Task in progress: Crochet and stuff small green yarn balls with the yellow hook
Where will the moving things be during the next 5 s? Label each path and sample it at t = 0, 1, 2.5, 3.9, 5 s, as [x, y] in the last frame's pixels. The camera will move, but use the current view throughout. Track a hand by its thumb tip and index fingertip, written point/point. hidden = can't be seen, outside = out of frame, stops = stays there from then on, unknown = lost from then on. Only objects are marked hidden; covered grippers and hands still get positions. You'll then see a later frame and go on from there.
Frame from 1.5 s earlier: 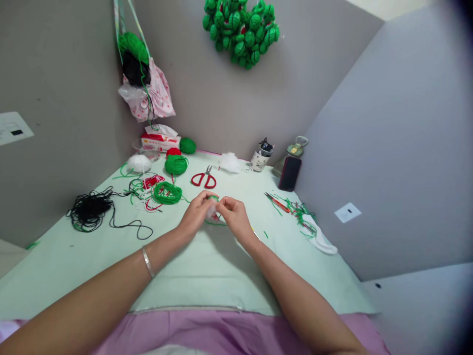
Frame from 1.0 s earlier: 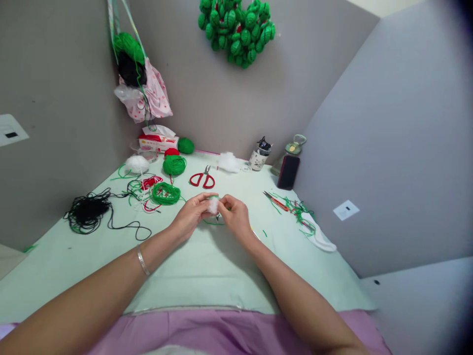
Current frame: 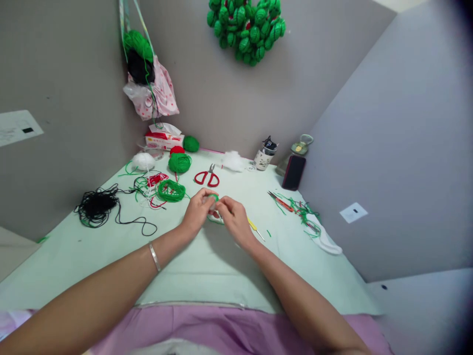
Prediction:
right hand: [217, 205]/[217, 213] [219, 200]/[224, 209] [219, 198]/[222, 208] [212, 207]/[217, 214] [224, 195]/[227, 202]

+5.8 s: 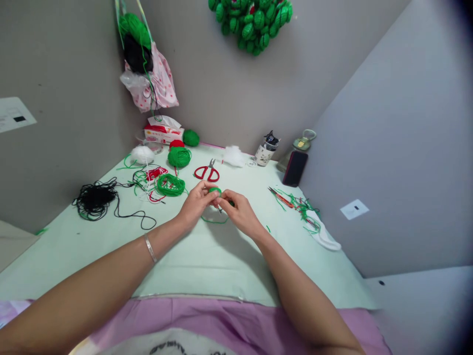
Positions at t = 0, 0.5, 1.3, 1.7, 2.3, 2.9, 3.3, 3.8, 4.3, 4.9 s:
yellow crochet hook: hidden hidden [252, 220] [252, 220] [248, 214] [233, 217] [235, 214] [221, 229] [226, 238] [232, 198]
left hand: [222, 193]/[217, 189] [222, 193]/[220, 190] [221, 191]/[219, 188] [220, 193]/[218, 186] [218, 190]/[216, 184] [220, 193]/[222, 187] [220, 194]/[222, 187] [217, 195]/[221, 192] [214, 187]/[214, 182] [226, 202]/[227, 194]
right hand: [218, 199]/[219, 207] [220, 192]/[227, 204] [219, 191]/[219, 204] [215, 201]/[210, 206] [243, 211]/[241, 209] [222, 199]/[217, 209] [222, 195]/[220, 204] [211, 206]/[218, 215] [208, 216]/[206, 228] [220, 196]/[226, 201]

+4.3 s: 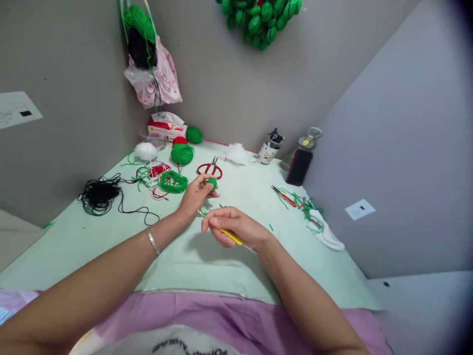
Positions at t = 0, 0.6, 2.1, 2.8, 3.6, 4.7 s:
small green crocheted ball: [211, 184] [222, 194] [218, 190] [218, 186] [216, 187] [222, 188]
yellow crochet hook: [231, 236] [236, 196] [236, 211] [241, 216] [241, 215] [235, 214]
left hand: [217, 184]/[217, 180] [229, 199]/[230, 191] [221, 193]/[226, 188] [217, 193]/[225, 186] [211, 189]/[224, 185] [224, 189]/[223, 183]
right hand: [212, 213]/[209, 225] [223, 194]/[229, 198] [225, 197]/[222, 206] [221, 197]/[219, 205] [223, 197]/[218, 204] [225, 191]/[225, 193]

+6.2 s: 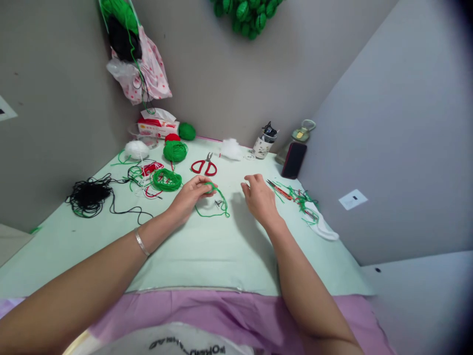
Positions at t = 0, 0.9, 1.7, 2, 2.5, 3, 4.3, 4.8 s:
small green crocheted ball: [211, 186] [217, 197] [209, 193] [212, 189] [211, 192] [213, 194] [197, 177] [170, 161]
left hand: [215, 185]/[211, 184] [222, 192]/[216, 191] [216, 185]/[216, 181] [218, 190]/[213, 185] [217, 186]/[215, 185] [219, 184]/[219, 188] [204, 176]/[201, 175] [171, 156]/[168, 156]
right hand: [243, 184]/[239, 182] [221, 199]/[225, 201] [212, 201]/[213, 209] [216, 190]/[216, 201] [212, 199]/[214, 206] [222, 189]/[220, 197] [283, 158]/[278, 165] [342, 181]/[322, 199]

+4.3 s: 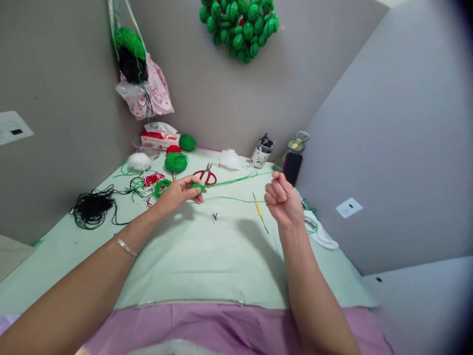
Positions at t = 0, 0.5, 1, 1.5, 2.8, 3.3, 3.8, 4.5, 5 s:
small green crocheted ball: [199, 188] [172, 174] [206, 187] [216, 213] [234, 231] [236, 234] [243, 241] [245, 237] [235, 232]
yellow crochet hook: [259, 209] [259, 209] [259, 207] [277, 199] [258, 229] [255, 235] [261, 238] [264, 233] [260, 238]
left hand: [205, 188]/[202, 187] [174, 169]/[171, 169] [210, 187]/[207, 184] [219, 215]/[218, 210] [238, 231]/[234, 224] [243, 236]/[230, 230] [179, 199]/[183, 224] [224, 227]/[224, 237] [237, 232]/[230, 208]
right hand: [278, 171]/[274, 178] [331, 194]/[316, 209] [254, 205]/[258, 203] [271, 197]/[271, 200] [250, 226]/[241, 219] [239, 234]/[238, 226] [247, 233]/[249, 233] [250, 227]/[247, 224] [245, 227]/[243, 220]

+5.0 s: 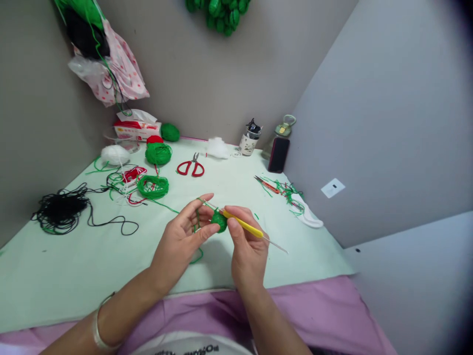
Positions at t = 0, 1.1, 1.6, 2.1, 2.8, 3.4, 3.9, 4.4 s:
small green crocheted ball: [219, 222] [218, 224] [221, 230] [221, 233] [220, 232] [223, 238] [222, 240] [223, 234]
yellow crochet hook: [245, 226] [249, 231] [256, 231] [258, 228] [257, 238] [267, 222] [277, 227] [269, 261]
left hand: [220, 222]/[213, 197] [225, 232]/[205, 193] [224, 236]/[212, 194] [225, 239]/[209, 187] [223, 239]/[209, 190] [226, 245]/[223, 200] [219, 244]/[226, 203] [225, 238]/[222, 199]
right hand: [229, 217]/[225, 209] [230, 220]/[226, 217] [240, 222]/[236, 216] [244, 221]/[237, 222] [237, 228]/[229, 223] [261, 219]/[247, 226] [258, 228]/[243, 235] [242, 242]/[228, 237]

